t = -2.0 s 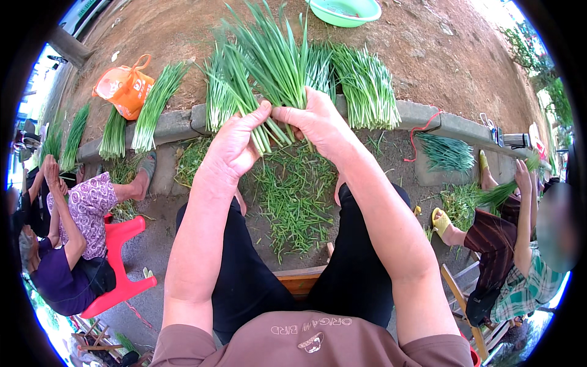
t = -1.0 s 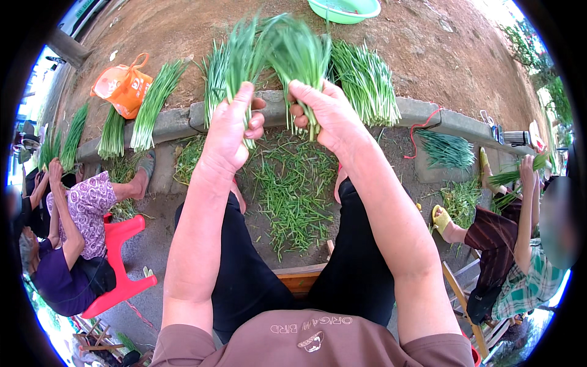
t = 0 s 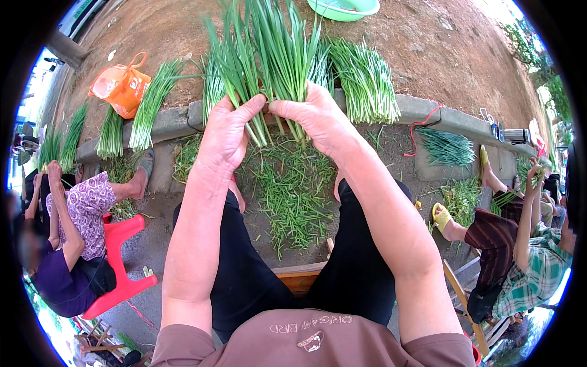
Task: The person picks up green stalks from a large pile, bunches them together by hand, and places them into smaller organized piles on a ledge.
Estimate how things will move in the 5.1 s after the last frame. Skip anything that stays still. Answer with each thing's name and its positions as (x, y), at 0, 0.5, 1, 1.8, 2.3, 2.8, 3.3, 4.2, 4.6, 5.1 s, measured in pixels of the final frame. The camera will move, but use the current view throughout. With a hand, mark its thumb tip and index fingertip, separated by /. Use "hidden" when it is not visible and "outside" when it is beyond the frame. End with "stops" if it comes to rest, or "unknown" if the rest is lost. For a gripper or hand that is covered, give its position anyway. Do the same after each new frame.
bunch of green stalks: (266, 69) (282, 67) (297, 74) (277, 72) (268, 75) (280, 73) (277, 67) (259, 71) (270, 75) (238, 89)
left hand: (260, 96)/(261, 87) (253, 94)/(252, 88) (255, 93)/(255, 88) (263, 96)/(259, 87) (268, 97)/(261, 85) (239, 87)/(248, 84) (243, 83)/(261, 76) (235, 81)/(255, 79) (233, 76)/(270, 82) (229, 78)/(279, 70)
right hand: (273, 104)/(269, 92) (287, 92)/(287, 87) (302, 78)/(305, 80) (281, 102)/(280, 93) (267, 112)/(268, 100) (282, 101)/(281, 88) (273, 105)/(276, 89) (252, 116)/(257, 94) (263, 109)/(261, 95) (269, 128)/(257, 128)

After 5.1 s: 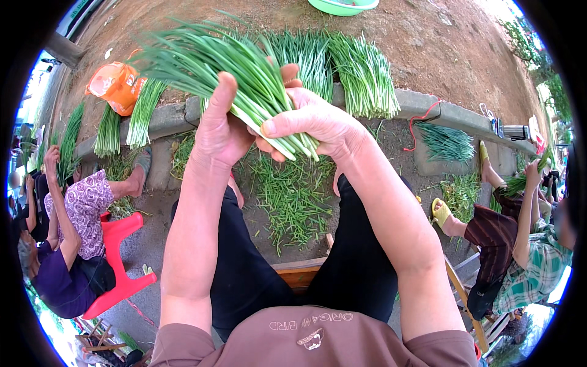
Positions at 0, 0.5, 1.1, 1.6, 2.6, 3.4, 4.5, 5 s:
bunch of green stalks: (234, 81) (200, 86) (198, 90) (197, 90) (207, 83) (220, 27) (240, 73) (240, 73)
left hand: (224, 70)/(276, 61) (243, 76)/(229, 54) (233, 76)/(220, 60) (241, 80)/(226, 64) (234, 89)/(238, 89) (232, 37)/(237, 38) (242, 99)/(224, 83) (244, 102)/(229, 86)
right hand: (265, 120)/(253, 122) (332, 56)/(289, 70) (280, 72)/(275, 76) (294, 58)/(283, 64) (252, 132)/(259, 110) (307, 176)/(300, 148) (300, 185)/(287, 164) (298, 185)/(287, 166)

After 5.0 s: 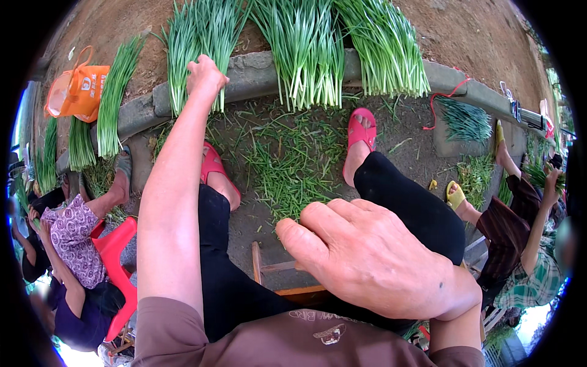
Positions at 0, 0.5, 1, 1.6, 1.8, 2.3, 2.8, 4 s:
bunch of green stalks: hidden hidden (290, 40) (284, 29) (278, 16) outside (452, 61) (452, 58)
left hand: (226, 80)/(204, 62) (285, 67)/(262, 79) (308, 72)/(304, 76) (286, 62)/(278, 66) (279, 41)/(264, 41) outside (331, 161)/(292, 97) (302, 156)/(279, 137)
right hand: (318, 254)/(300, 227) (325, 255)/(309, 228) (327, 261)/(316, 232) (322, 264)/(312, 233) (323, 261)/(317, 236) (303, 204)/(319, 162) (416, 37)/(394, 7) (395, 29)/(390, 4)

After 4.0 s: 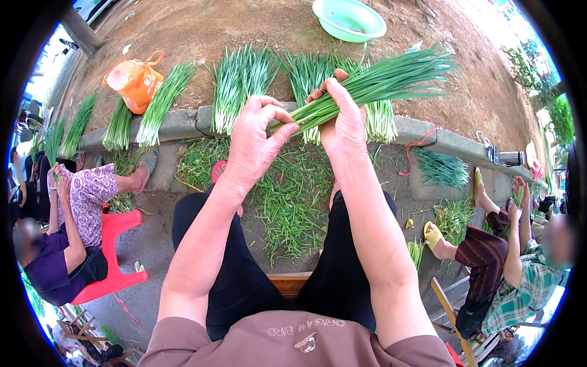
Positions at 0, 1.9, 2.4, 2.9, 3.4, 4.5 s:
bunch of green stalks: (360, 90) (187, 93) (217, 77) (221, 76) (229, 77) (226, 87)
left hand: (297, 130)/(289, 122) (218, 84)/(223, 90) (260, 100)/(255, 89) (265, 108)/(261, 95) (264, 108)/(263, 101) (261, 106)/(260, 100)
right hand: (333, 82)/(340, 73) (272, 125)/(278, 119) (262, 129)/(268, 120) (269, 123)/(272, 117) (279, 108)/(277, 113) (262, 117)/(271, 113)

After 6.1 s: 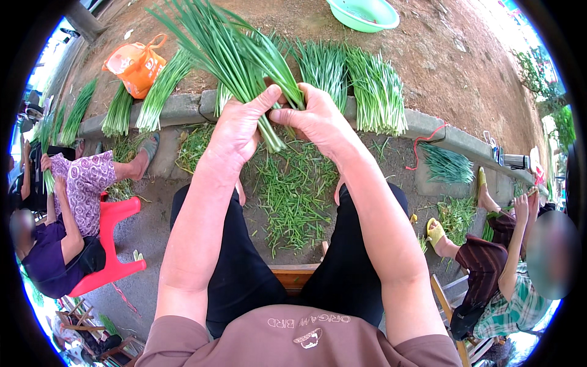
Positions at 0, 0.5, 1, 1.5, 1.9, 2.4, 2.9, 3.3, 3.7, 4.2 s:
bunch of green stalks: (242, 69) (246, 65) (254, 67) (233, 78) (238, 69) (259, 69) (261, 71) (267, 68) (276, 72) (278, 73)
left hand: (275, 88)/(274, 80) (271, 91)/(270, 81) (278, 95)/(277, 88) (257, 76)/(257, 84) (250, 73)/(259, 77) (272, 92)/(272, 82) (271, 91)/(267, 82) (271, 92)/(269, 85) (271, 89)/(268, 80) (272, 90)/(274, 79)
right hand: (270, 111)/(278, 99) (297, 89)/(296, 87) (288, 97)/(283, 94) (314, 71)/(317, 85) (258, 118)/(271, 104) (276, 101)/(282, 103) (288, 97)/(286, 91) (290, 102)/(289, 98) (284, 97)/(288, 88) (291, 95)/(288, 92)

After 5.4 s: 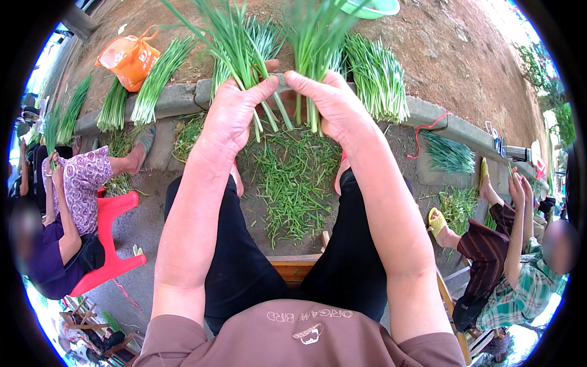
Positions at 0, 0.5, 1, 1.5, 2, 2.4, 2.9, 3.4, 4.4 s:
bunch of green stalks: (284, 55) (326, 48) (270, 54) (303, 55) (298, 52) (280, 57) (281, 56) (276, 60) (282, 62)
left hand: (275, 75)/(274, 65) (269, 71)/(274, 64) (276, 74)/(283, 74) (275, 70)/(282, 69) (267, 70)/(271, 75) (262, 68)/(264, 73) (267, 72)/(269, 77) (263, 69)/(263, 77) (256, 65)/(259, 76)
right hand: (291, 73)/(289, 73) (307, 54)/(307, 62) (275, 95)/(277, 90) (291, 79)/(284, 73) (283, 82)/(284, 78) (274, 100)/(280, 91) (279, 97)/(283, 90) (275, 106)/(278, 98) (278, 98)/(281, 98)

